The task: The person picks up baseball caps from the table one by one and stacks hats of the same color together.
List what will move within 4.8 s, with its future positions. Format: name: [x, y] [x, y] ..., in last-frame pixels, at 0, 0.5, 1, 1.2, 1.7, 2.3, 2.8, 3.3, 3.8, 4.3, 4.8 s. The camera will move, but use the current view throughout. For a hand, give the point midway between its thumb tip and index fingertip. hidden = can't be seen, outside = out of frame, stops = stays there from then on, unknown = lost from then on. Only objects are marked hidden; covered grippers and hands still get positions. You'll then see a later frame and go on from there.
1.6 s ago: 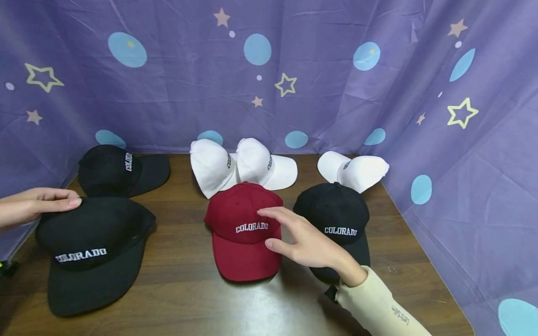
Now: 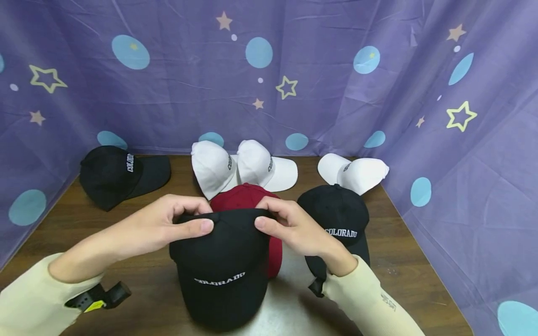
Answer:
black Colorado baseball cap: [221, 266] [254, 260] [314, 244] [329, 238] [342, 230] [340, 232] [336, 236] [335, 236] [334, 237] [333, 233] [332, 229]
left hand: [203, 230] [213, 233] [278, 201] [297, 195] [312, 192] [308, 195] [307, 199] [306, 199] [304, 202] [302, 199] [303, 195]
right hand: [250, 226] [291, 207] [344, 191] [357, 191] [364, 195] [356, 202] [355, 204] [354, 203] [352, 203] [352, 203] [354, 197]

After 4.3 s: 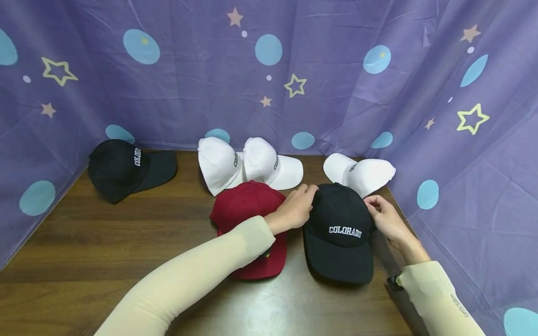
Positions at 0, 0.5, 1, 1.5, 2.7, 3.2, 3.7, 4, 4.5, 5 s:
black Colorado baseball cap: [340, 233] [340, 228] [346, 222] stops
black Colorado baseball cap: [129, 170] [129, 170] [129, 170] [129, 170] [129, 170] [130, 170] [130, 169] [125, 167] [159, 170] [207, 220]
left hand: [308, 198] [309, 194] [259, 165] [175, 146] [84, 175] unknown
right hand: [358, 203] [360, 198] [369, 187] [348, 187] [302, 227] [297, 231] unknown

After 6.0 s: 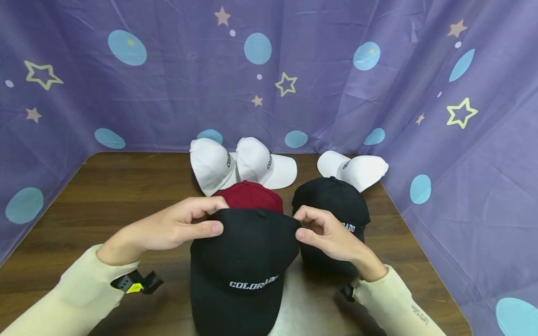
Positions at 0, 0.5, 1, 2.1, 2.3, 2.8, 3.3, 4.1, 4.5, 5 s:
black Colorado baseball cap: [241, 271] [275, 266] [326, 247] [338, 229] [337, 230] [335, 229] [336, 225] [338, 221] stops
left hand: [219, 231] [244, 221] [289, 204] [309, 189] [307, 190] [307, 190] [307, 188] [263, 159] [205, 151] [182, 164]
right hand: [288, 233] [308, 218] [349, 200] [355, 197] [355, 197] [355, 197] [356, 194] [346, 173] [311, 166] [281, 169]

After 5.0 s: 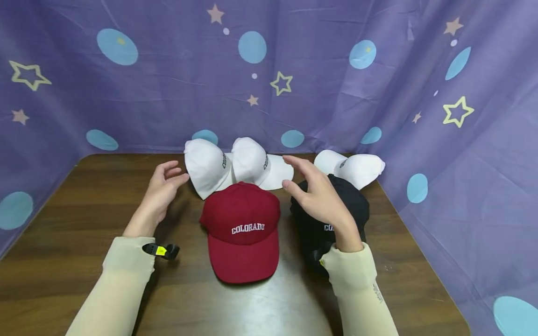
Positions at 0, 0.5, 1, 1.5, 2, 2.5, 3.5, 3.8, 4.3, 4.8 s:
white Colorado baseball cap: [208, 167] [208, 167] [207, 170] [185, 166] [158, 149] [180, 168] [219, 243] [220, 239] [194, 229] [151, 226]
left hand: [176, 166] [184, 174] [185, 176] [154, 162] [120, 145] [119, 149] [175, 195] [179, 198] [153, 184] [113, 181]
right hand: [277, 171] [260, 180] [259, 182] [261, 182] [262, 181] [262, 176] [250, 201] [249, 199] [225, 187] [178, 184]

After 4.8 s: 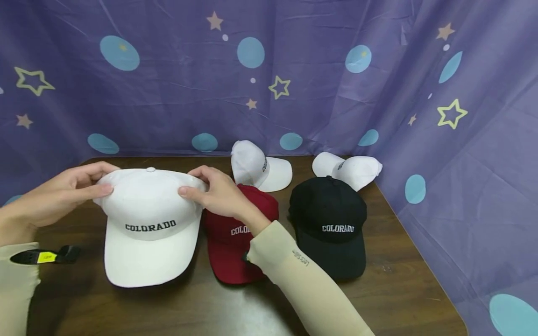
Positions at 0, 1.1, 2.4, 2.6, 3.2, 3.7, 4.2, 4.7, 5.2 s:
white Colorado baseball cap: [151, 225] [134, 237] [141, 231] stops
white Colorado baseball cap: [258, 166] [258, 166] [258, 166] [258, 166] [258, 166] [258, 166] [260, 163] [239, 146] [250, 143]
left hand: [114, 183] [104, 199] [124, 158] [155, 158] [212, 166] [230, 170] [237, 164] [231, 136] [222, 130]
right hand: [178, 185] [157, 202] [235, 159] [259, 157] [281, 160] [283, 162] [283, 163] [283, 164] [293, 157]

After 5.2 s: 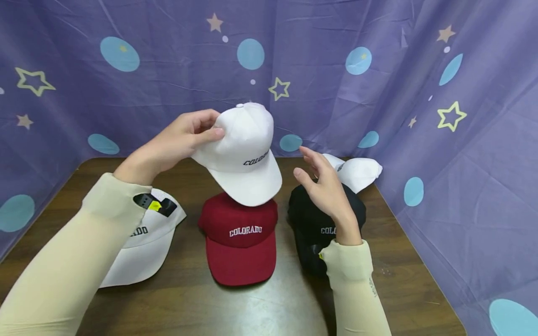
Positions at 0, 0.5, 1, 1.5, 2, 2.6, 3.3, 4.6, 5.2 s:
white Colorado baseball cap: [241, 152] hidden [236, 224] [242, 223] [232, 222] [163, 230] [112, 237] [121, 240] [120, 240]
left hand: [221, 131] [215, 167] [210, 185] [213, 184] [204, 183] [129, 180] [85, 187] [95, 199] [98, 201]
right hand: [292, 158] [289, 157] [277, 189] [278, 190] [267, 188] [200, 189] [151, 198] [151, 202] [153, 204]

